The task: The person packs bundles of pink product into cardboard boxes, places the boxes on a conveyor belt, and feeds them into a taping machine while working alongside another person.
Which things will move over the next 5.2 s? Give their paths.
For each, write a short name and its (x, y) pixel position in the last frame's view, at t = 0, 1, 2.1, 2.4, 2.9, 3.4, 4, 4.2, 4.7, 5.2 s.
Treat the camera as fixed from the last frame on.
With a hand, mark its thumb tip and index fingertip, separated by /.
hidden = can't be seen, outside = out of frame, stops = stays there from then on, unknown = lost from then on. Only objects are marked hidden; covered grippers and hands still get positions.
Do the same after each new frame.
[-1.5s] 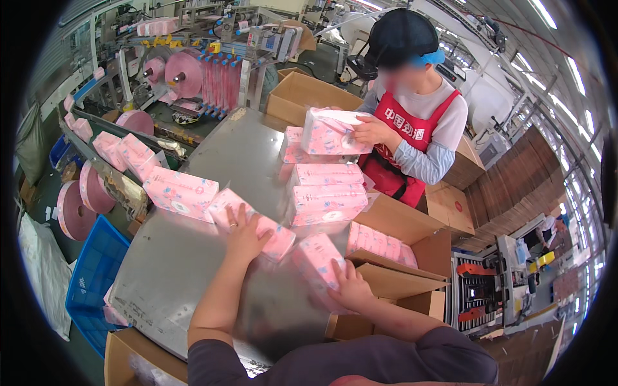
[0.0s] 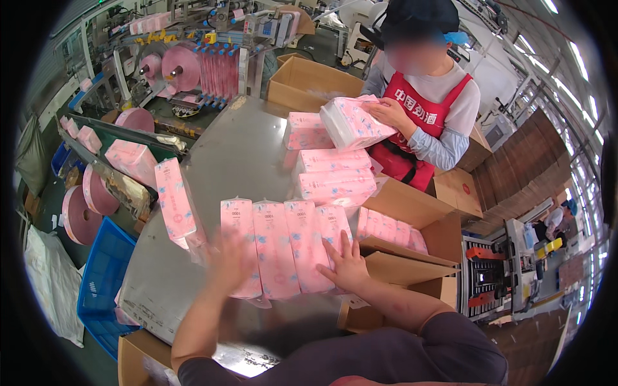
pink tissue pack: (334, 241) (340, 265) (487, 294) (417, 303) (406, 301) hidden hidden hidden hidden hidden
pink tissue pack: (306, 246) (308, 269) (457, 297) (398, 304) (389, 301) hidden hidden hidden hidden hidden
pink tissue pack: (275, 249) (274, 279) (430, 301) (382, 303) (374, 301) hidden hidden hidden hidden hidden
pink tissue pack: (239, 247) (244, 292) (414, 304) (373, 301) (364, 299) (371, 313) hidden hidden hidden hidden
pink tissue pack: (177, 201) (213, 309) (377, 309) (352, 296) (344, 297) (355, 314) hidden hidden hidden hidden
pink tissue pack: (132, 161) (132, 161) (132, 161) (132, 161) (132, 161) (259, 216) (310, 258) (312, 253) (320, 251) (322, 249)
pink tissue pack: (89, 138) (89, 138) (89, 138) (89, 138) (89, 138) (89, 138) (228, 224) (270, 253) (286, 240) (289, 243)
pink tissue pack: hidden hidden hidden hidden hidden (160, 181) (160, 181) (160, 181) (220, 183) (256, 249)
pink tissue pack: hidden hidden hidden hidden hidden (123, 202) (123, 202) (123, 202) (123, 202) (220, 211)
left hand: (256, 264)/(241, 240) (216, 312)/(192, 289) (357, 272)/(364, 283) (354, 319)/(348, 296) (354, 330)/(354, 318) (263, 202)/(240, 190) (272, 243)/(260, 224) (265, 200)/(252, 184) (239, 208)/(232, 195) (228, 237)/(210, 213)
right hand: (319, 269)/(326, 241) (339, 263)/(343, 235) (461, 271)/(455, 273) (406, 300)/(412, 291) (381, 334)/(373, 323) (339, 286)/(331, 267) (305, 267)/(305, 236) (296, 274)/(293, 247) (291, 269)/(286, 241) (295, 270)/(292, 241)

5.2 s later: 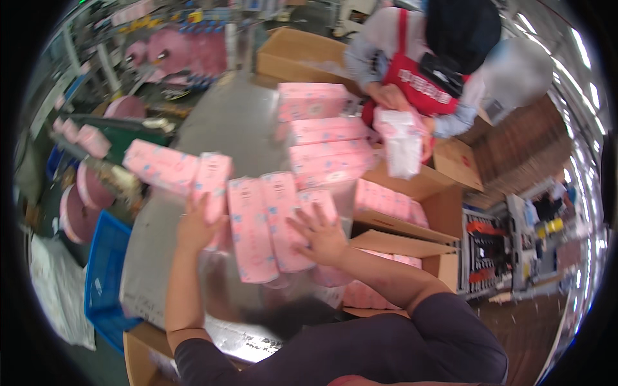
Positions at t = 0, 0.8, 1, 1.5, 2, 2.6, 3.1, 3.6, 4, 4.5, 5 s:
pink tissue pack: (322, 227) (344, 245) (343, 242) (358, 247) (475, 283) (441, 282) (439, 280) (439, 280) hidden hidden hidden
pink tissue pack: (286, 222) (309, 243) (310, 243) (317, 257) (450, 283) (426, 282) (422, 279) (422, 279) hidden hidden hidden
pink tissue pack: (252, 230) (252, 230) (276, 256) (280, 274) (424, 284) (418, 278) (416, 276) (416, 276) hidden hidden hidden
pink tissue pack: (210, 193) (237, 251) (238, 256) (239, 275) (386, 282) (402, 276) (400, 273) hidden hidden hidden hidden
pink tissue pack: (161, 166) (186, 210) (206, 262) (216, 283) (362, 279) (390, 272) (382, 270) hidden hidden hidden hidden
brown cardboard box: (398, 275) (398, 275) (398, 275) (398, 275) (398, 275) (398, 275) (435, 276) (441, 268) (437, 275) (475, 251) (501, 243)
left hand: (223, 220)/(203, 196) (210, 248)/(205, 239) (209, 285)/(200, 265) (195, 264)/(202, 253) (367, 253)/(357, 250) (396, 301)/(401, 275) (360, 266)/(347, 254) (403, 288)/(403, 259) (375, 271)/(364, 257) (430, 263)/(417, 259) (464, 247)/(458, 239)
right hand: (295, 249)/(290, 219) (339, 242)/(346, 210) (342, 232)/(341, 215) (361, 222)/(342, 227) (457, 252)/(447, 259) (432, 295)/(447, 275) (466, 274)/(476, 271) (438, 270)/(439, 258) (429, 294)/(438, 280) (461, 259)/(463, 249) (489, 250)/(492, 244)

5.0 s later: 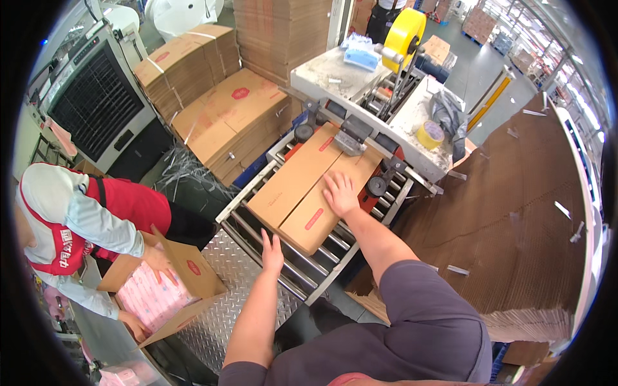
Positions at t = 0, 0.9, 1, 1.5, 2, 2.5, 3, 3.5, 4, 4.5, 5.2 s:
brown cardboard box: (314, 185) (334, 346) (334, 346) hidden hidden hidden hidden hidden hidden hidden hidden
brown cardboard box: hidden hidden hidden outside outside (229, 352) (228, 357) (217, 351) (231, 358) (254, 334) (222, 324)
left hand: (273, 240)/(261, 235) (234, 344)/(237, 339) (232, 354)/(235, 350) outside outside outside/(240, 385) (227, 363)/(202, 352) (179, 369)/(194, 358) (207, 371)/(198, 363) (211, 366)/(211, 364) outside
right hand: (322, 195)/(320, 180) (557, 320)/(572, 312) unknown

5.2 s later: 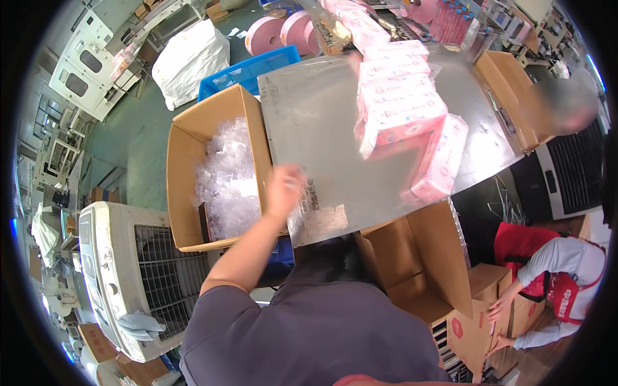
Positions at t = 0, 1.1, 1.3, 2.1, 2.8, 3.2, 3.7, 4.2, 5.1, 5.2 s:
pink tissue pack: (440, 157) (440, 157) (440, 157) (440, 157) (459, 171) (433, 177) (425, 169) (458, 131) (442, 151) (436, 153)
pink tissue pack: (406, 124) (406, 124) (406, 124) (406, 124) (427, 146) (413, 157) (394, 167) (406, 168) stops
pink tissue pack: (400, 101) (400, 101) (400, 101) (400, 101) (400, 101) (415, 119) (362, 157) (374, 167) stops
pink tissue pack: (396, 85) (396, 85) (396, 85) (396, 85) (396, 85) (419, 100) (336, 135) (344, 149) stops
pink tissue pack: (394, 69) (394, 69) (394, 69) (394, 69) (394, 69) (427, 80) (314, 112) (302, 128) (312, 140) (314, 140)
left hand: (302, 183)/(296, 175) (228, 197)/(226, 193) (230, 193)/(225, 185) (244, 221)/(244, 215) (401, 150)/(405, 126) (417, 94)/(404, 70) (316, 147)/(296, 125) (321, 179)/(308, 148) (310, 144)/(306, 136) (306, 135)/(308, 135)
right hand: (420, 322)/(420, 322) (419, 324)/(419, 324) (418, 319)/(418, 320) (433, 305)/(439, 309) (430, 166)/(454, 159) (409, 179)/(438, 171) (408, 188)/(432, 166) (463, 137)/(480, 123) (439, 171)/(462, 154) (432, 176)/(457, 156)

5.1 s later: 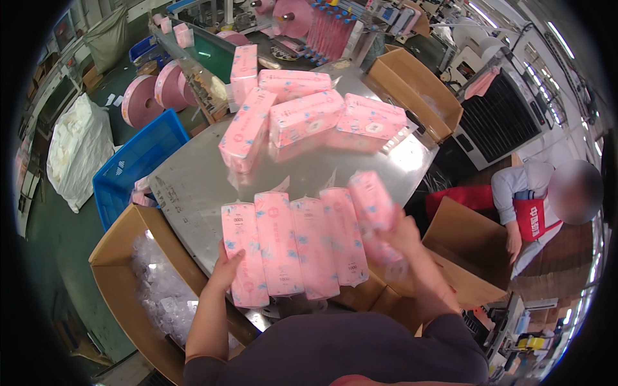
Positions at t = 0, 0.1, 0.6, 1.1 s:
pink tissue pack: (377, 214) (371, 218) (364, 204) (365, 224)
pink tissue pack: (314, 248) (313, 248) (304, 249) (299, 249)
pink tissue pack: (278, 243) (277, 243) (267, 242) (263, 241)
pink tissue pack: (243, 254) (241, 250) (228, 243) (228, 244)
left hand: (239, 251)/(229, 237) (231, 241)/(229, 232) (222, 235)/(230, 230) (211, 232)/(230, 228)
right hand: (377, 229)/(394, 201) (372, 236)/(389, 205) (352, 223)/(379, 196) (371, 225)/(361, 218)

